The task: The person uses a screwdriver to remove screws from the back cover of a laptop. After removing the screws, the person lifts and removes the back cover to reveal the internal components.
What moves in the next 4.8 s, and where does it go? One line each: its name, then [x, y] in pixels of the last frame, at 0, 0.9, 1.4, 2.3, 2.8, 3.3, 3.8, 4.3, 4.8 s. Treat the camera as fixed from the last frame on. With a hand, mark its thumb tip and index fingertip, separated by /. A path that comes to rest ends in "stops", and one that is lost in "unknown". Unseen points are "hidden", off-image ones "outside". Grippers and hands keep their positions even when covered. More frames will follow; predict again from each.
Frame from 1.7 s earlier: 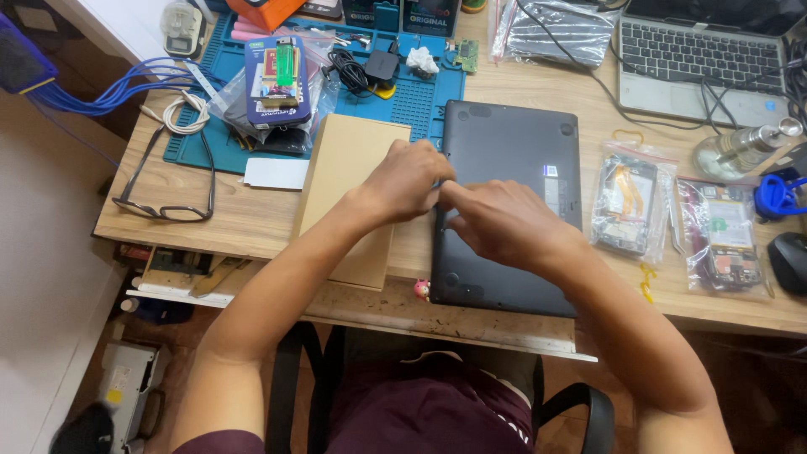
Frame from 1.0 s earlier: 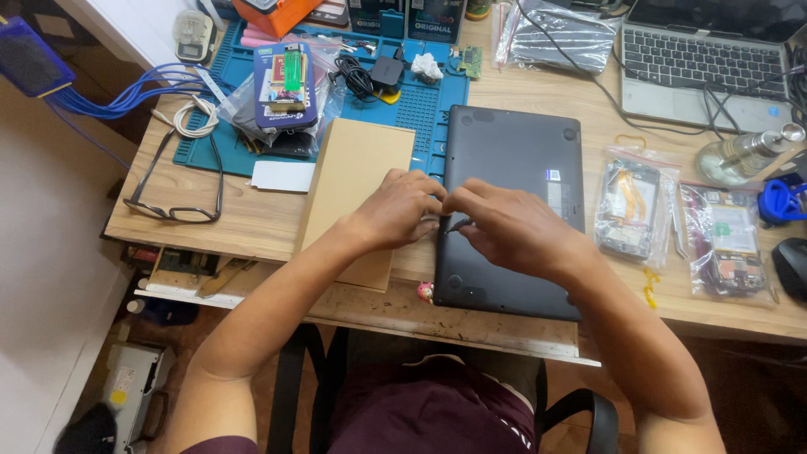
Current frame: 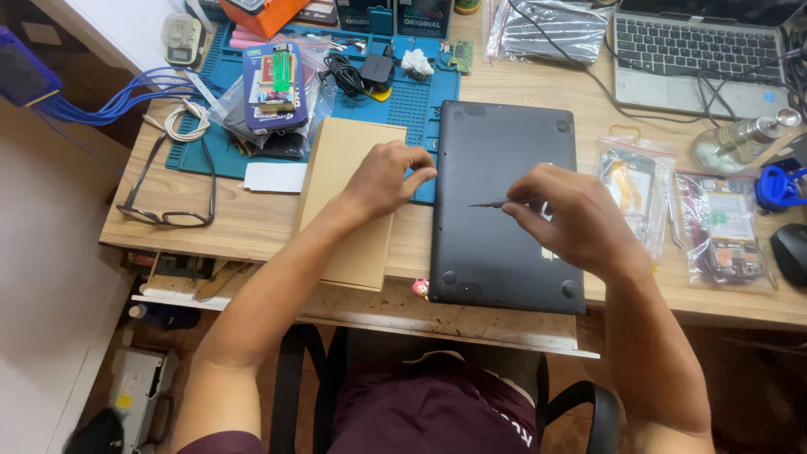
small precision screwdriver: [507, 203] [481, 90] [458, 83] [454, 82] [449, 84] [450, 80] [454, 76] stops
left hand: [435, 174]/[433, 172] [438, 108]/[439, 94] [447, 118]/[438, 100] stops
right hand: [511, 208]/[511, 199] [479, 91]/[481, 86] [466, 79]/[464, 78] [463, 70]/[465, 77] [449, 76]/[450, 75] [453, 77]/[447, 67] [456, 69]/[459, 60] [449, 62]/[456, 58] [465, 66]/[450, 52]

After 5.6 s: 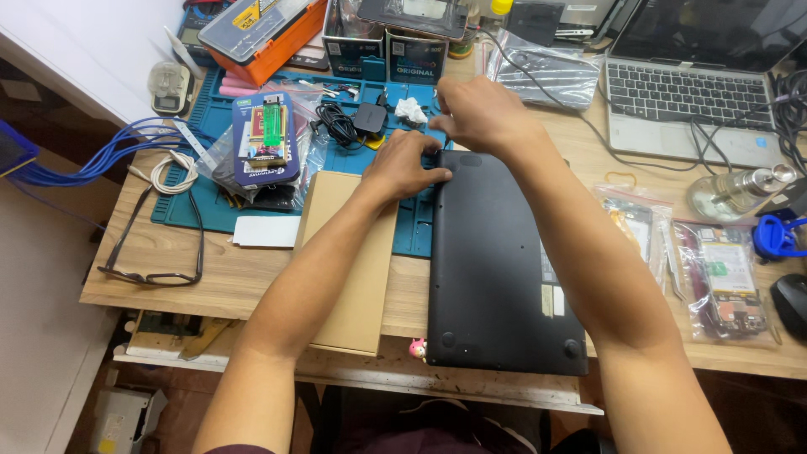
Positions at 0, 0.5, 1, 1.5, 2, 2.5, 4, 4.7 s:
small precision screwdriver: [448, 134] [452, 133] [456, 135] [531, 148] [517, 146] [508, 141] [512, 149] [518, 146]
left hand: [450, 175]/[440, 152] [448, 175]/[442, 150] [440, 153]/[444, 150] [440, 150]/[442, 146] [433, 154]/[432, 149] [422, 149]/[425, 143] [471, 178]/[470, 160] [472, 178]/[470, 161]
right hand: [435, 122]/[452, 114] [457, 120]/[458, 113] [460, 130]/[458, 121] [528, 143]/[528, 138] [527, 144]/[518, 139] [509, 133]/[510, 128] [520, 142]/[519, 147] [522, 141]/[522, 147]

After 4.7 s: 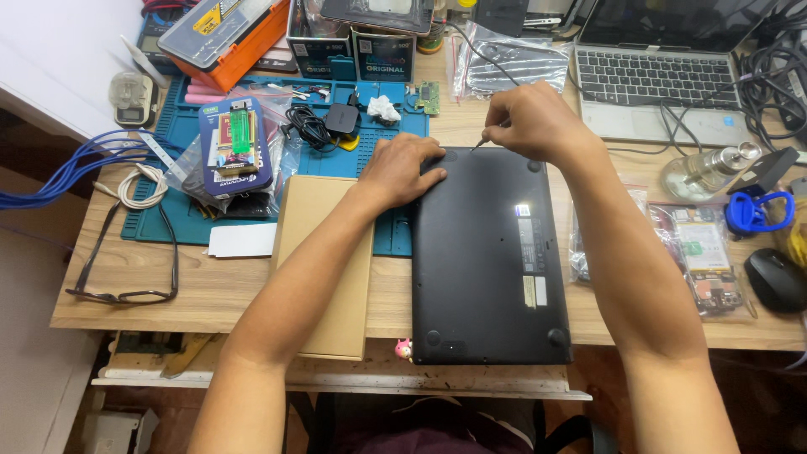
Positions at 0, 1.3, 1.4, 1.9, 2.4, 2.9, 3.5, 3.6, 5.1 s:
small precision screwdriver: [488, 137] [485, 135] [485, 134] [481, 131] [488, 130] [488, 132] [498, 129] [498, 128] [576, 150]
left hand: [446, 173]/[443, 156] [441, 172]/[443, 156] [441, 172]/[443, 156] [441, 170]/[443, 155] [442, 171]/[443, 153] [453, 177]/[449, 163] [462, 163]/[459, 139] [471, 152]/[469, 141] [447, 153]/[441, 139]
right hand: [492, 132]/[492, 138] [492, 130]/[490, 129] [491, 129]/[487, 131] [480, 123]/[482, 113] [492, 115]/[493, 97] [489, 120]/[485, 105] [504, 127]/[499, 114] [501, 126]/[501, 116] [580, 149]/[578, 146]

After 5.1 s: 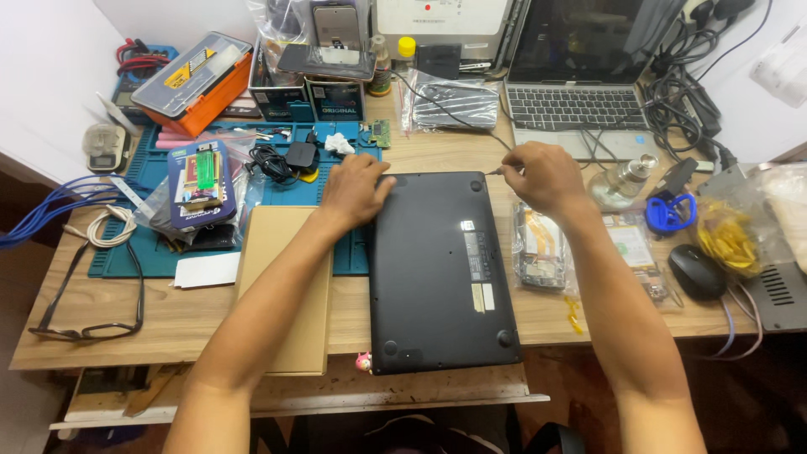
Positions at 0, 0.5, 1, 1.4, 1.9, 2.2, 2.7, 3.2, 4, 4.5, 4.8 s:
small precision screwdriver: [503, 170] [495, 165] [485, 157] stops
left hand: [392, 180]/[388, 168] [408, 204]/[400, 178] stops
right hand: [505, 169]/[505, 167] [501, 165]/[497, 161] [492, 159]/[479, 140] [492, 145]/[492, 137] [490, 150]/[495, 135] [496, 156]/[491, 135] [496, 153]/[498, 135] [488, 146]/[497, 145] [495, 153]/[486, 131] stops

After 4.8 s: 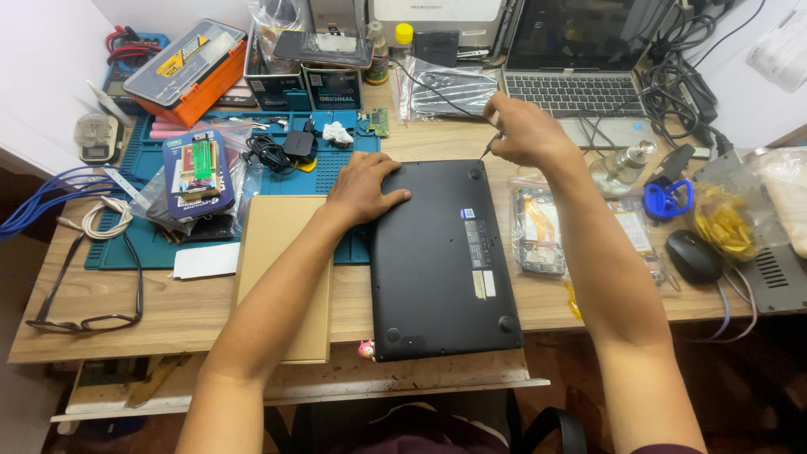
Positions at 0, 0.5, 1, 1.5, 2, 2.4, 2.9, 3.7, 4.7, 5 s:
small precision screwdriver: [492, 143] [497, 142] [505, 144] [493, 145] [519, 177] [531, 222] [434, 234] [380, 214] [482, 304] [486, 309]
left hand: [407, 194]/[399, 168] [407, 193]/[399, 167] [431, 184]/[427, 158] [428, 154]/[433, 147] [360, 161]/[361, 151] [360, 171]/[362, 163] [361, 214]/[372, 204] [365, 250]/[360, 224] [404, 367]/[424, 288] [419, 370]/[416, 298]
right hand: [496, 144]/[488, 117] [489, 148]/[493, 124] [504, 149]/[504, 138] [491, 143]/[498, 136] [513, 181]/[518, 172] [530, 221]/[529, 214] [433, 236]/[433, 231] [382, 212]/[381, 210] [486, 310]/[491, 309] [492, 312]/[496, 309]

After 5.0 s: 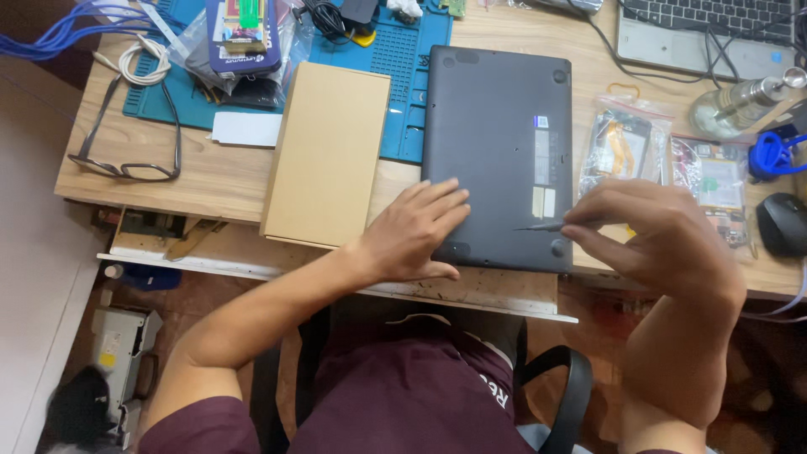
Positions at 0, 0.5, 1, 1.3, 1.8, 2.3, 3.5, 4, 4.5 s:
small precision screwdriver: [557, 227] [559, 229] [551, 229] [483, 239] [442, 262] [412, 265] [423, 252] stops
left hand: [454, 282]/[467, 208] [459, 248]/[458, 249] [398, 312]/[387, 303] [380, 281]/[368, 287] [419, 278]/[420, 268] [403, 261]/[411, 259] [416, 270]/[417, 242] [423, 265]/[423, 254] [421, 265]/[421, 256]
right hand: [565, 231]/[570, 228] [566, 233]/[570, 231] [561, 236]/[564, 229] [493, 245]/[491, 239] [448, 263]/[456, 263] [433, 265]/[430, 269] [435, 259]/[425, 233] [431, 268]/[425, 243] [434, 263]/[428, 237]

